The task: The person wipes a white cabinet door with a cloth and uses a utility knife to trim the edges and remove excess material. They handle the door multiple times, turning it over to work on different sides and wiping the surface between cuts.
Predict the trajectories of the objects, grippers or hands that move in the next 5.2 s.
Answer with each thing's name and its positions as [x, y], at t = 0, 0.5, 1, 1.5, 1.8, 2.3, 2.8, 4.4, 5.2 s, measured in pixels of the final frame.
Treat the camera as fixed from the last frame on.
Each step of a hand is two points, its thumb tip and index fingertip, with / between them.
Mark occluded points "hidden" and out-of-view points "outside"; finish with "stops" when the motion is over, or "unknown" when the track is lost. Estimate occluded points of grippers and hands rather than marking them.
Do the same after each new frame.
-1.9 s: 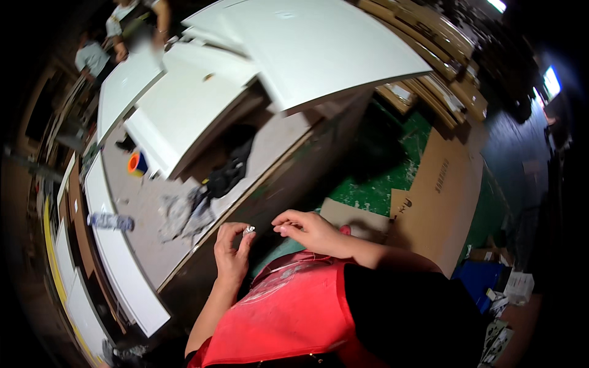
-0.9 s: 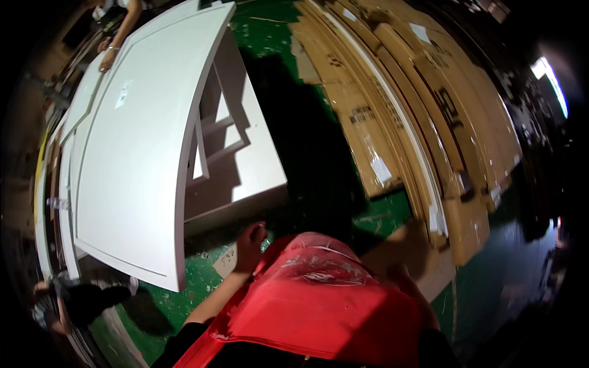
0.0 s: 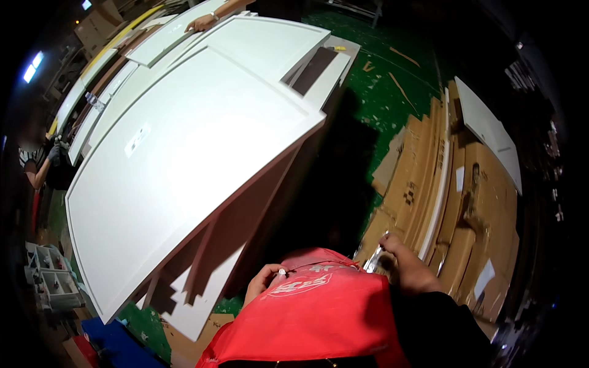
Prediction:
small white filler stick: [282, 272] [318, 169] [329, 120] [336, 103] [334, 135] [320, 151] [322, 148] [296, 170] [299, 174]
yellow utility knife: [338, 48] [338, 48] [328, 53] [356, 50] [356, 79] [332, 102] [337, 94] [323, 105] [322, 108]
left hand: [284, 276]/[286, 269] [320, 167]/[316, 165] [333, 120]/[329, 121] [342, 104]/[334, 102] [340, 137]/[331, 129] [325, 154]/[318, 145] [329, 147]/[319, 137] [297, 139]/[305, 145] [308, 149]/[306, 155]
right hand: [372, 240]/[375, 242] [341, 90]/[342, 95] [330, 59]/[328, 59] [338, 47]/[330, 48] [342, 100]/[337, 104] [332, 126]/[325, 126] [337, 115]/[337, 126] [339, 111]/[322, 110] [335, 110]/[319, 110]

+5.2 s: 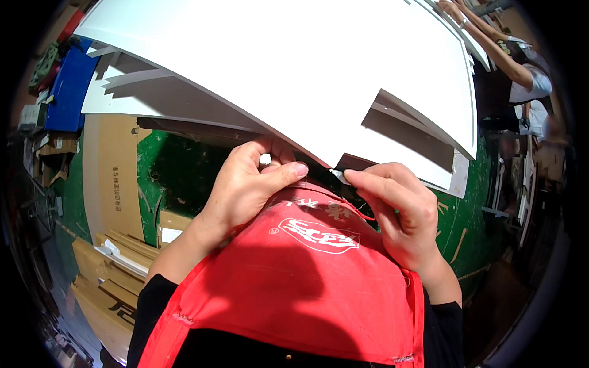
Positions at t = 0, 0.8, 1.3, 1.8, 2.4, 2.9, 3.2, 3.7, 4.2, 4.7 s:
small white filler stick: [265, 159] [263, 155] [265, 153] [265, 152] [289, 188] [299, 201] [308, 208] [271, 154] [267, 152] [265, 152]
yellow utility knife: [345, 178] [343, 180] [348, 172] [347, 173] [339, 190] [325, 201] [331, 204] [347, 165] [350, 168] [352, 164]
left hand: [302, 164]/[297, 163] [305, 148]/[309, 159] [307, 145]/[311, 160] [309, 144]/[312, 160] [288, 194]/[305, 176] [298, 206]/[317, 190] [298, 211]/[315, 197] [305, 144]/[308, 153] stops
right hand: [368, 195]/[358, 169] [367, 196]/[356, 171] [371, 193]/[356, 167] [370, 193]/[357, 168] [355, 201]/[347, 184] [342, 215]/[338, 196] [346, 208]/[332, 199] [366, 181]/[358, 162] [369, 186]/[360, 164] [369, 180]/[360, 161]

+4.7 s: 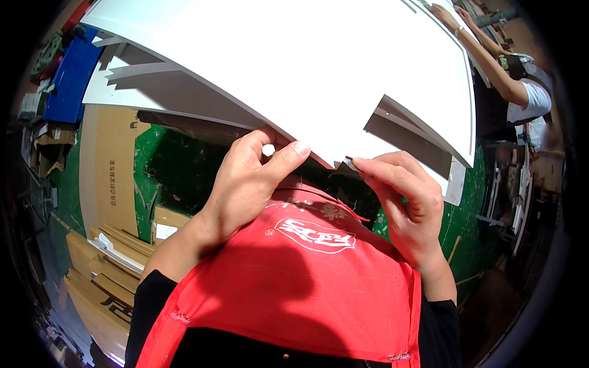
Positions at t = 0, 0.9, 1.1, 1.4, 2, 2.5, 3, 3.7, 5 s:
yellow utility knife: [353, 166] [351, 158] [343, 158] [344, 156] [343, 157] [345, 157] [345, 157] [346, 161] [345, 164]
right hand: [369, 182]/[362, 163] [365, 176]/[360, 155] [364, 174]/[357, 153] [365, 176]/[360, 152] [366, 175]/[356, 151] [369, 184]/[361, 150] [369, 180]/[359, 153] [367, 186]/[360, 160] [371, 196]/[363, 160]

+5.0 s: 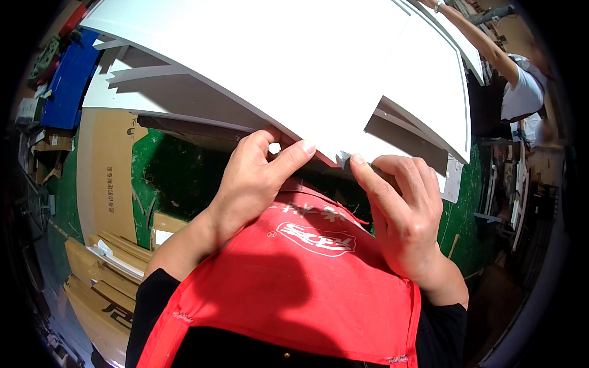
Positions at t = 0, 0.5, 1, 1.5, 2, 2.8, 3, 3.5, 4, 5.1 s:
yellow utility knife: [348, 162] [346, 161] [345, 160] [346, 160] [347, 166] [350, 175] [351, 173] [348, 181] [356, 170] [351, 162]
right hand: [373, 192]/[366, 157] [371, 186]/[363, 156] [370, 186]/[364, 153] [372, 186]/[364, 157] [372, 194]/[363, 163] [370, 191]/[363, 169] [371, 190]/[365, 168] [369, 192]/[364, 172] [370, 186]/[366, 168] [370, 177]/[364, 160]

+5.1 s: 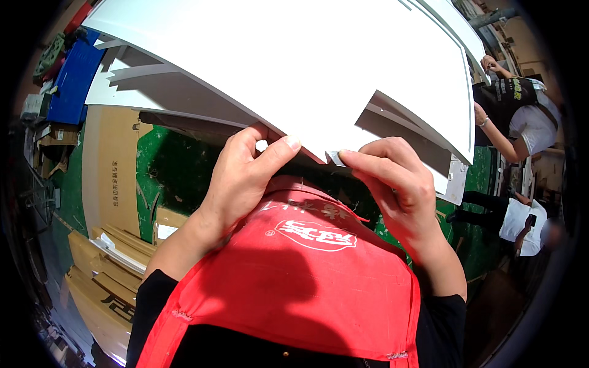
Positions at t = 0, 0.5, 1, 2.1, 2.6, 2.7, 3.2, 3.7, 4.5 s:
small white filler stick: [261, 145] [259, 150] [244, 171] [84, 153] [72, 111] [82, 98] hidden hidden hidden
yellow utility knife: [340, 159] [339, 167] [341, 175] [100, 149] [83, 98] [89, 90] [101, 85] [112, 80] [73, 143]
left hand: [293, 138]/[297, 147] [290, 141]/[296, 149] [270, 158]/[272, 167] [90, 151]/[89, 148] [75, 108]/[76, 113] [83, 102]/[86, 94] [133, 27]/[146, 21] outside unknown
right hand: [361, 175]/[352, 157] [362, 175]/[350, 159] [370, 179]/[353, 166] [100, 147]/[102, 146] [76, 104]/[82, 99] [82, 96]/[88, 92] [123, 50]/[129, 49] [115, 76]/[117, 77] [79, 137]/[82, 137]

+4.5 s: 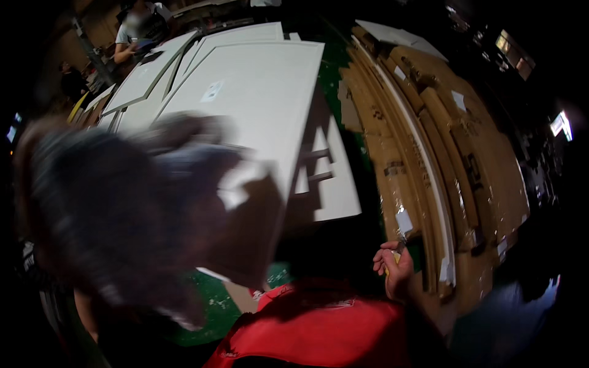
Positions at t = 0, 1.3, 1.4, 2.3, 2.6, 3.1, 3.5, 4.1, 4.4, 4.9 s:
yellow utility knife: [397, 257] [338, 33] [333, 29] [272, 56] stops
grey wiping cloth: [138, 207] [351, 43] [352, 41] [334, 30] [330, 29] [329, 26] [328, 24] [329, 24] [330, 26] [339, 28]
left hand: [155, 157]/[152, 139] [332, 63]/[326, 65] [332, 62]/[327, 64] [326, 54]/[329, 56] [324, 54]/[328, 55] [324, 55]/[327, 54] [329, 53]/[331, 51] [328, 53]/[330, 51] [328, 54]/[331, 54] [341, 55]/[342, 56]
right hand: [388, 250]/[386, 247] [338, 39]/[330, 39] [333, 36]/[325, 36] [279, 56]/[274, 61] [277, 59]/[273, 62] stops

